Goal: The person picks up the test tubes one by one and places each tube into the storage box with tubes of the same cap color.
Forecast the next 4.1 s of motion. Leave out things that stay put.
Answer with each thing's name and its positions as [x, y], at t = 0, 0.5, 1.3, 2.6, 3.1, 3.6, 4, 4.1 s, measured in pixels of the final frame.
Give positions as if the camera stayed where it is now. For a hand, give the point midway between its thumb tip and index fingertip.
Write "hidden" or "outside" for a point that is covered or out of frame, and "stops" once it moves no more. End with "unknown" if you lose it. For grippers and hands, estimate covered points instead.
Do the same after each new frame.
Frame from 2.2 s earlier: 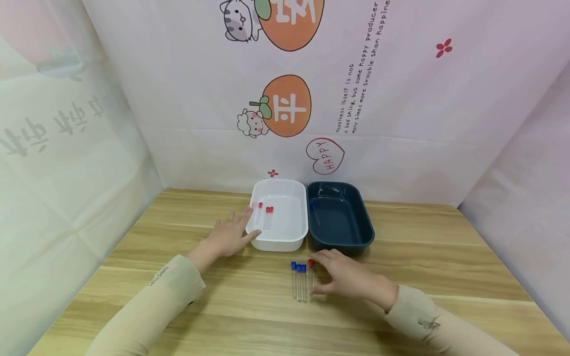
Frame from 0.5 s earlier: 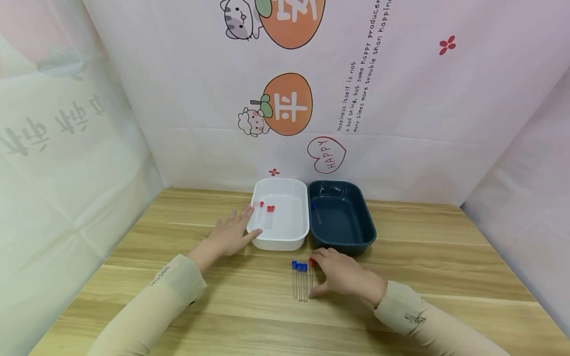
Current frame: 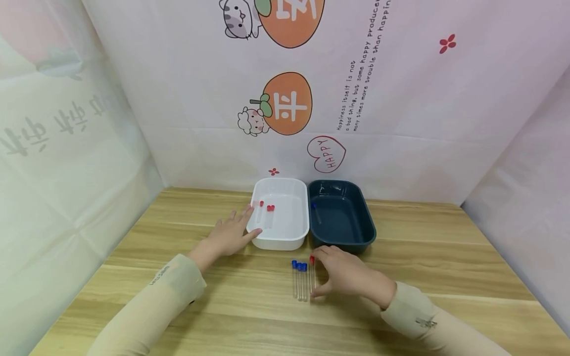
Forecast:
red-capped test tube: [313, 276] [314, 269] [308, 249] [287, 220] [282, 217] [276, 216] stops
right hand: [316, 274] [318, 268] [312, 249] [291, 219] [286, 215] [280, 216] stops

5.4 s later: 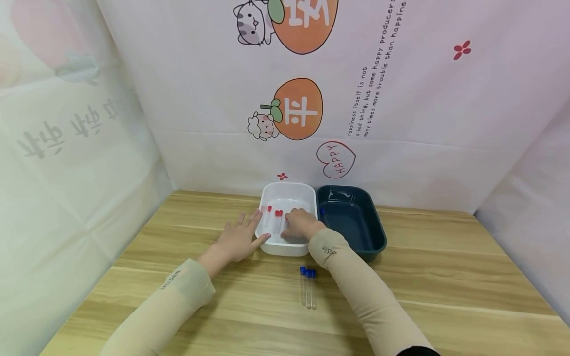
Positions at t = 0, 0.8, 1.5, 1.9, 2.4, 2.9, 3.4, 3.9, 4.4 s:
right hand: [289, 228] [290, 218] [294, 209] [299, 209] [308, 218] [321, 236] [325, 258] [326, 279] [320, 284]

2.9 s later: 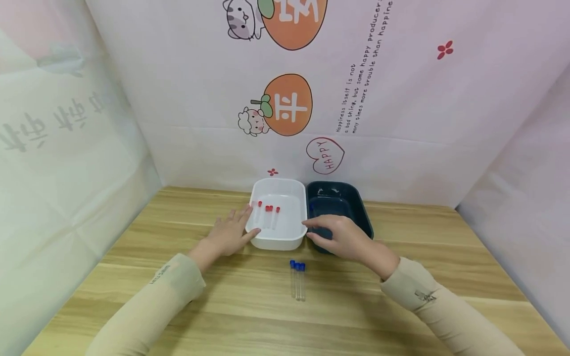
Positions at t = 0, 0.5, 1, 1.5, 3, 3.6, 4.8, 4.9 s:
blue-capped test tube: [303, 282] [303, 282] [303, 282] [303, 282] [305, 284] [311, 279] [330, 248] [332, 244]
right hand: [311, 230] [315, 252] [315, 272] [309, 278] [307, 282] [315, 276] [335, 246] [336, 243]

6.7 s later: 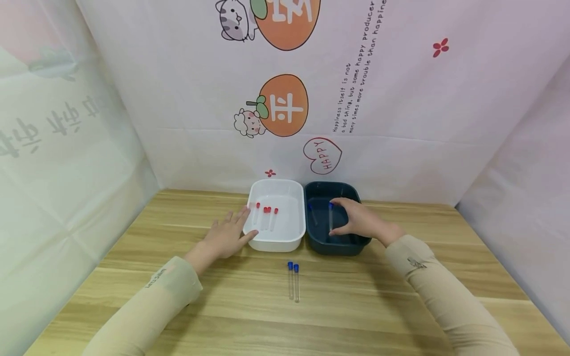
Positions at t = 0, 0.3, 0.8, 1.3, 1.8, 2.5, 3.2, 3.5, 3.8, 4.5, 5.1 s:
blue-capped test tube: [330, 219] [329, 217] [326, 216] [324, 214] [321, 215] [320, 216] stops
right hand: [336, 217] [334, 214] [330, 213] [328, 213] [325, 212] [325, 215] [324, 218] [324, 219] [325, 219] [328, 212] [332, 209]

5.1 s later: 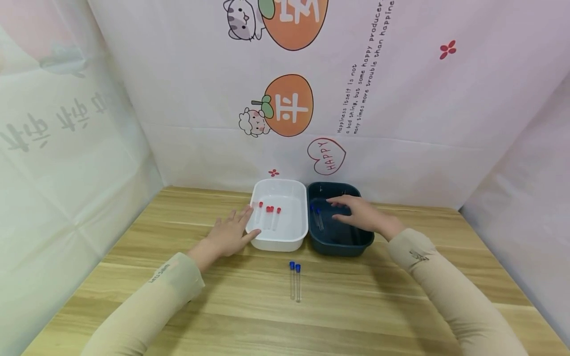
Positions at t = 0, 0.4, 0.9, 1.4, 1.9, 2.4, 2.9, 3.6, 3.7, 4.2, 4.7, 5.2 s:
right hand: [336, 210] [337, 213] [335, 223] [326, 237] [314, 265] [305, 281] [304, 283] [302, 281] [302, 282] [303, 282] [306, 280] [307, 273]

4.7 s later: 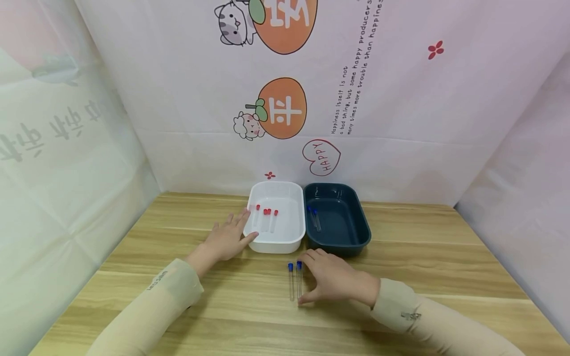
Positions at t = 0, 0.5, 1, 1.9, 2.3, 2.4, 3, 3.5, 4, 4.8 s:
blue-capped test tube: [300, 282] [301, 276] [306, 266] [318, 247] [322, 240] [324, 238] [325, 226] [328, 219] stops
right hand: [303, 280] [304, 274] [310, 264] [323, 245] [327, 238] [328, 236] [329, 225] [332, 218] stops

